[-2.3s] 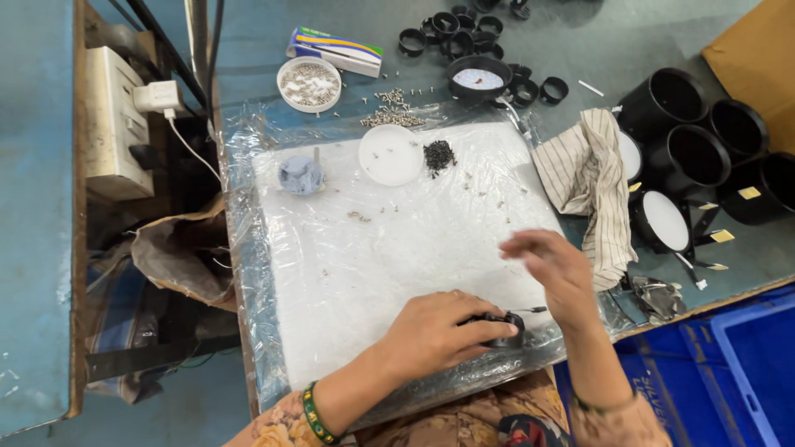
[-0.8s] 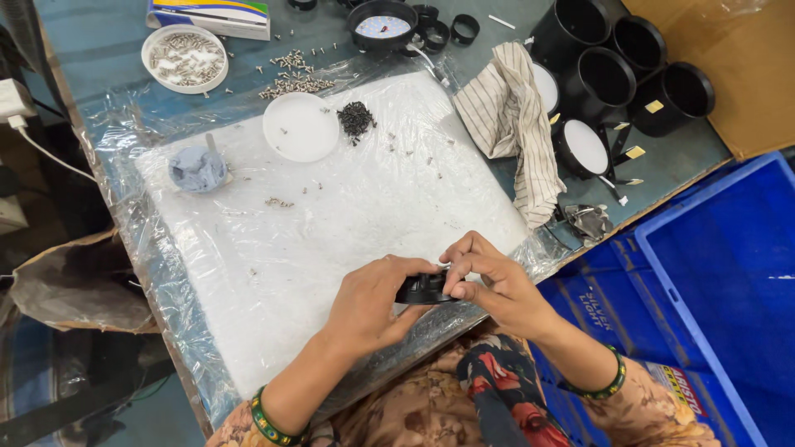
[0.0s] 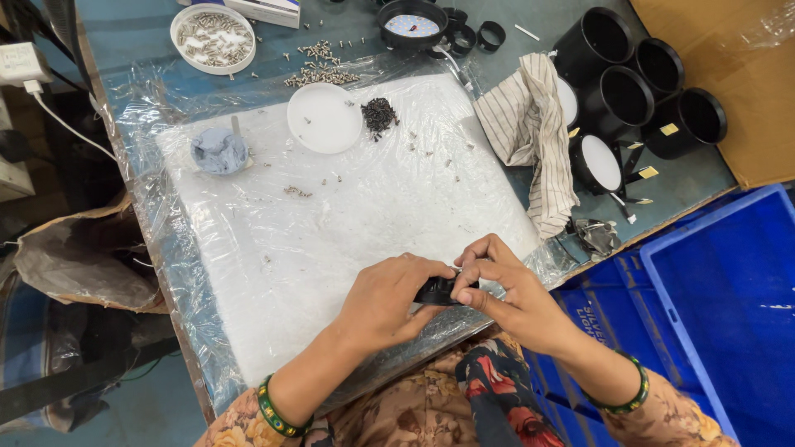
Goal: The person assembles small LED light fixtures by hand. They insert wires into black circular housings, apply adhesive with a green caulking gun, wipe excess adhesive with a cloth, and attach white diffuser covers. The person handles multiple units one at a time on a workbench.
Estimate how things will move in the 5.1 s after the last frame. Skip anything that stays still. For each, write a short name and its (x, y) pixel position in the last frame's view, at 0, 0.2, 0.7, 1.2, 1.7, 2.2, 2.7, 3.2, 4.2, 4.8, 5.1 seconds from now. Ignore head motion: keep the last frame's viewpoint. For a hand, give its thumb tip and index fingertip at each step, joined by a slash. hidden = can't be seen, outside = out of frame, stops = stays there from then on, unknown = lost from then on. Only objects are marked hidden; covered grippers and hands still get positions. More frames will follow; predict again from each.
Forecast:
round black LED light housing with white diffuser: (441, 291) (444, 290) (446, 273) (448, 276) (438, 275) (438, 278) (432, 275) (430, 272) (434, 268) (404, 256) (400, 239)
green electric screwdriver: hidden hidden outside outside (768, 112) (708, 179) (700, 194) (654, 188) (727, 114) outside outside
left hand: (441, 309)/(444, 271) (443, 307)/(445, 272) (446, 293)/(444, 272) (449, 291)/(445, 271) (440, 294)/(437, 272) (441, 296)/(439, 273) (441, 291)/(432, 260) (442, 285)/(429, 256) (441, 283)/(426, 250) (391, 245)/(375, 216) (363, 233)/(366, 204)
right hand: (459, 296)/(460, 298) (454, 299)/(459, 285) (460, 242)/(463, 224) outside (603, 202)/(583, 177) (574, 251)/(567, 213) (561, 260)/(557, 223) (534, 247)/(538, 211) (571, 188)/(591, 148) (498, 229)/(460, 202) (413, 282)/(424, 246)

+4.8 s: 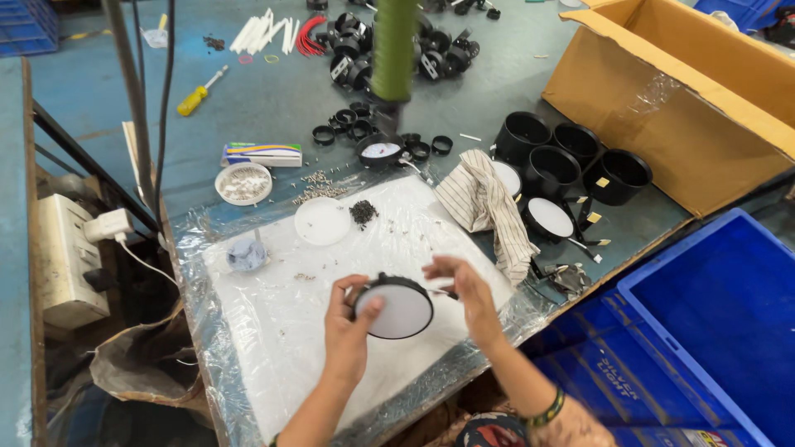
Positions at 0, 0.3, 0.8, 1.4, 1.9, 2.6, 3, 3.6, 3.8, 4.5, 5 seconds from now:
round black LED light housing with white diffuser: (394, 308) (390, 295) (404, 296) (415, 304) stops
green electric screwdriver: (394, 52) (394, 52) (394, 52) (394, 52) (394, 52) (394, 52) (394, 52) (394, 52) (394, 52) (394, 52) outside
left hand: (381, 299)/(367, 279) (357, 292)/(359, 271) (415, 314)/(360, 269) (426, 320)/(412, 285) (425, 324)/(413, 289) (417, 321)/(409, 287) (424, 321)/(414, 288) (425, 321)/(416, 292) (425, 321)/(413, 293) (424, 316)/(409, 310) (421, 316)/(407, 312)
right hand: (459, 270)/(432, 257) (407, 331)/(413, 300) (423, 313)/(425, 282) (434, 318)/(424, 287) (363, 229)/(357, 220) (344, 226)/(342, 222) (439, 306)/(437, 305) (429, 317)/(427, 314) (428, 321)/(430, 315) (411, 242)/(412, 233) outside

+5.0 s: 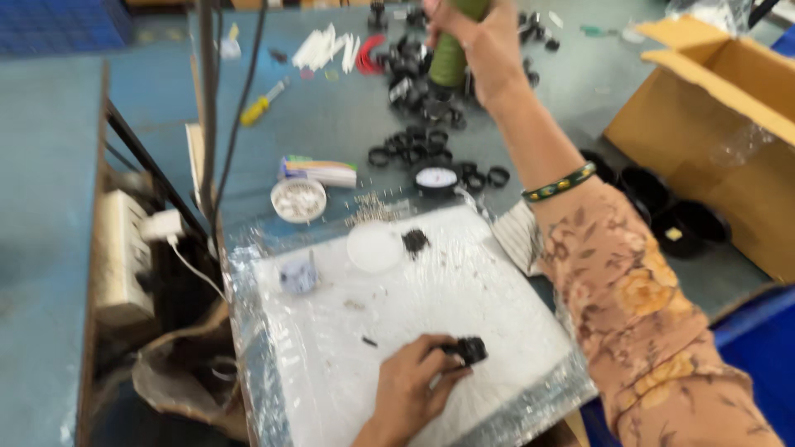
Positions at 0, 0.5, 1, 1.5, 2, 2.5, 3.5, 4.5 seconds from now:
green electric screwdriver: (452, 45) (592, 254) (592, 272) (583, 280) (577, 288) (556, 279) (563, 246) (636, 207)
left hand: (466, 371)/(451, 365) (462, 364)/(445, 355) (462, 364)/(445, 355) (462, 362)/(445, 355) (462, 363)/(446, 355) (465, 360)/(440, 335) (466, 362)/(444, 336) (437, 349)/(428, 355)
right hand: (434, 10)/(446, 2) (541, 284)/(543, 274) (542, 309)/(541, 291) (545, 308)/(544, 290) (538, 325)/(533, 305) (522, 319)/(514, 300) (499, 310)/(500, 288) (561, 267)/(554, 218)

